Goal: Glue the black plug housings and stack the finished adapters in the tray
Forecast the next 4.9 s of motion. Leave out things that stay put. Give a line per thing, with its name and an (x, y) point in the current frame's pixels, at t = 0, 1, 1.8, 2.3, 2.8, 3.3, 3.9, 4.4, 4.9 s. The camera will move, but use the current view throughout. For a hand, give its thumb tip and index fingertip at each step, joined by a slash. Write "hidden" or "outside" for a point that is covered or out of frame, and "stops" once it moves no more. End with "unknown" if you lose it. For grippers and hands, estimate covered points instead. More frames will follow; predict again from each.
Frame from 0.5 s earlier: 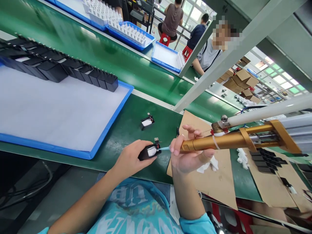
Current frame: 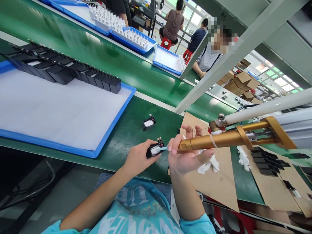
gold pneumatic glue dispenser: (243, 136) (237, 128) (239, 131) (238, 131) (238, 130) (239, 130) (235, 129) (231, 128) (230, 129)
black plug adapter housing: (155, 150) (150, 144) (152, 148) (151, 148) (149, 144) (146, 145) (87, 88) (77, 79) (77, 79)
left hand: (158, 153)/(157, 145) (155, 147)/(156, 136) (158, 149)/(160, 143) (154, 150)/(157, 144) (148, 132)/(152, 131) (141, 136)/(145, 130) (99, 93)/(91, 82) (107, 86)/(101, 75) (148, 131)/(150, 120)
right hand: (215, 146)/(196, 128) (221, 141)/(209, 122) (219, 143)/(206, 128) (218, 143)/(208, 126) (219, 142)/(211, 123) (218, 141)/(210, 123) (217, 141)/(210, 123) (215, 140)/(208, 126) (214, 141)/(210, 124)

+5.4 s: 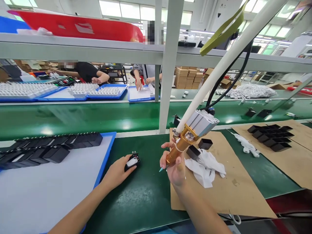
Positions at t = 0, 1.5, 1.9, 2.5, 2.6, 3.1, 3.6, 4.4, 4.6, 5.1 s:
gold pneumatic glue dispenser: (185, 139) (193, 138) (193, 138) (184, 147) (183, 148) (178, 151) (175, 155) (166, 160) (167, 158) (185, 137)
black plug adapter housing: (132, 162) (119, 154) stops
black plug adapter housing: hidden hidden (148, 126) (148, 180) (146, 180) (146, 183) (145, 186) (147, 186) (148, 185) (143, 182)
right hand: (178, 156)/(172, 147) (176, 157)/(169, 146) (176, 156)/(170, 147) (176, 159)/(171, 146) (175, 160)/(169, 146) (172, 162)/(166, 149) (170, 163)/(164, 157) (164, 168)/(158, 160) (169, 168)/(161, 155) (175, 148)/(175, 137)

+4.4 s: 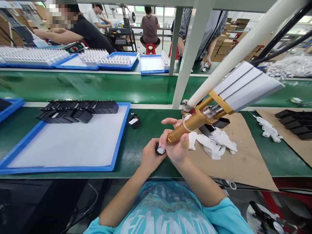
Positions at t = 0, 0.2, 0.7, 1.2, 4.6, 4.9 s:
gold pneumatic glue dispenser: (202, 116) (202, 115) (214, 104) (219, 87) (222, 83) (222, 83)
black plug adapter housing: (160, 149) (161, 149) (156, 147) (161, 136) (164, 142) (164, 141)
left hand: (165, 150)/(162, 145) (165, 149)/(162, 145) (160, 149)/(158, 142) (160, 136)/(165, 128) (169, 143)/(166, 133) (167, 143)/(165, 136)
right hand: (185, 133)/(176, 126) (190, 132)/(179, 123) (194, 119)/(194, 109) (197, 114)/(207, 103) (180, 135)/(183, 133) (182, 132)/(185, 130)

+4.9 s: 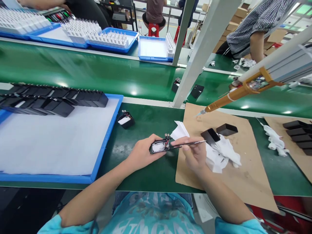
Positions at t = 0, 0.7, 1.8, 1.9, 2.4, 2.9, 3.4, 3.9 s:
black plug adapter housing: (159, 146) (156, 140) (156, 144) (156, 144) (149, 149) (76, 111) (71, 110) (66, 109)
black tweezers: (188, 144) (189, 136) (186, 136) (186, 137) (181, 134) (176, 133) stops
black plug adapter housing: (176, 85) (176, 85) (176, 85) (176, 85) (176, 85) (176, 85) (176, 85) (119, 69)
left hand: (163, 152)/(161, 143) (161, 142)/(164, 136) (158, 146)/(159, 141) (158, 145)/(159, 141) (146, 133)/(154, 132) (89, 112)/(84, 107) (88, 92)/(81, 75) (126, 82)/(121, 74)
right hand: (185, 145)/(188, 142) (188, 133)/(188, 133) (183, 134)/(183, 132) (183, 134)/(183, 131) (179, 132)/(179, 130) (174, 134)/(174, 131) (173, 135)/(172, 133) (173, 137)/(172, 136)

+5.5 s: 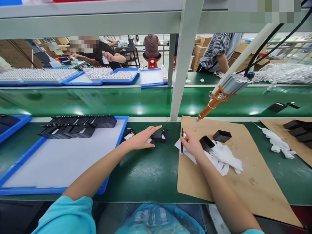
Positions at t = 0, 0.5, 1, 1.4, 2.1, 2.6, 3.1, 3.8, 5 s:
gold pneumatic glue dispenser: (216, 99) (216, 99) (216, 99) (216, 99) (216, 99) (216, 99) (216, 99) (216, 99) (195, 146)
black plug adapter housing: (156, 136) (146, 164) (148, 171) (147, 169) (145, 169) (145, 169) (144, 172) (144, 171) (149, 172)
left hand: (154, 146)/(161, 126) (146, 167)/(147, 146) (156, 176)/(147, 152) (153, 173)/(146, 152) (150, 172)/(146, 153) (150, 173)/(147, 158) (148, 178)/(147, 157) (149, 175)/(147, 164) (153, 176)/(149, 164)
right hand: (182, 137)/(180, 132) (164, 158)/(156, 152) (157, 169)/(155, 168) (162, 159)/(156, 153) (150, 173)/(149, 161) (155, 166)/(150, 162) (153, 162)/(146, 162) unknown

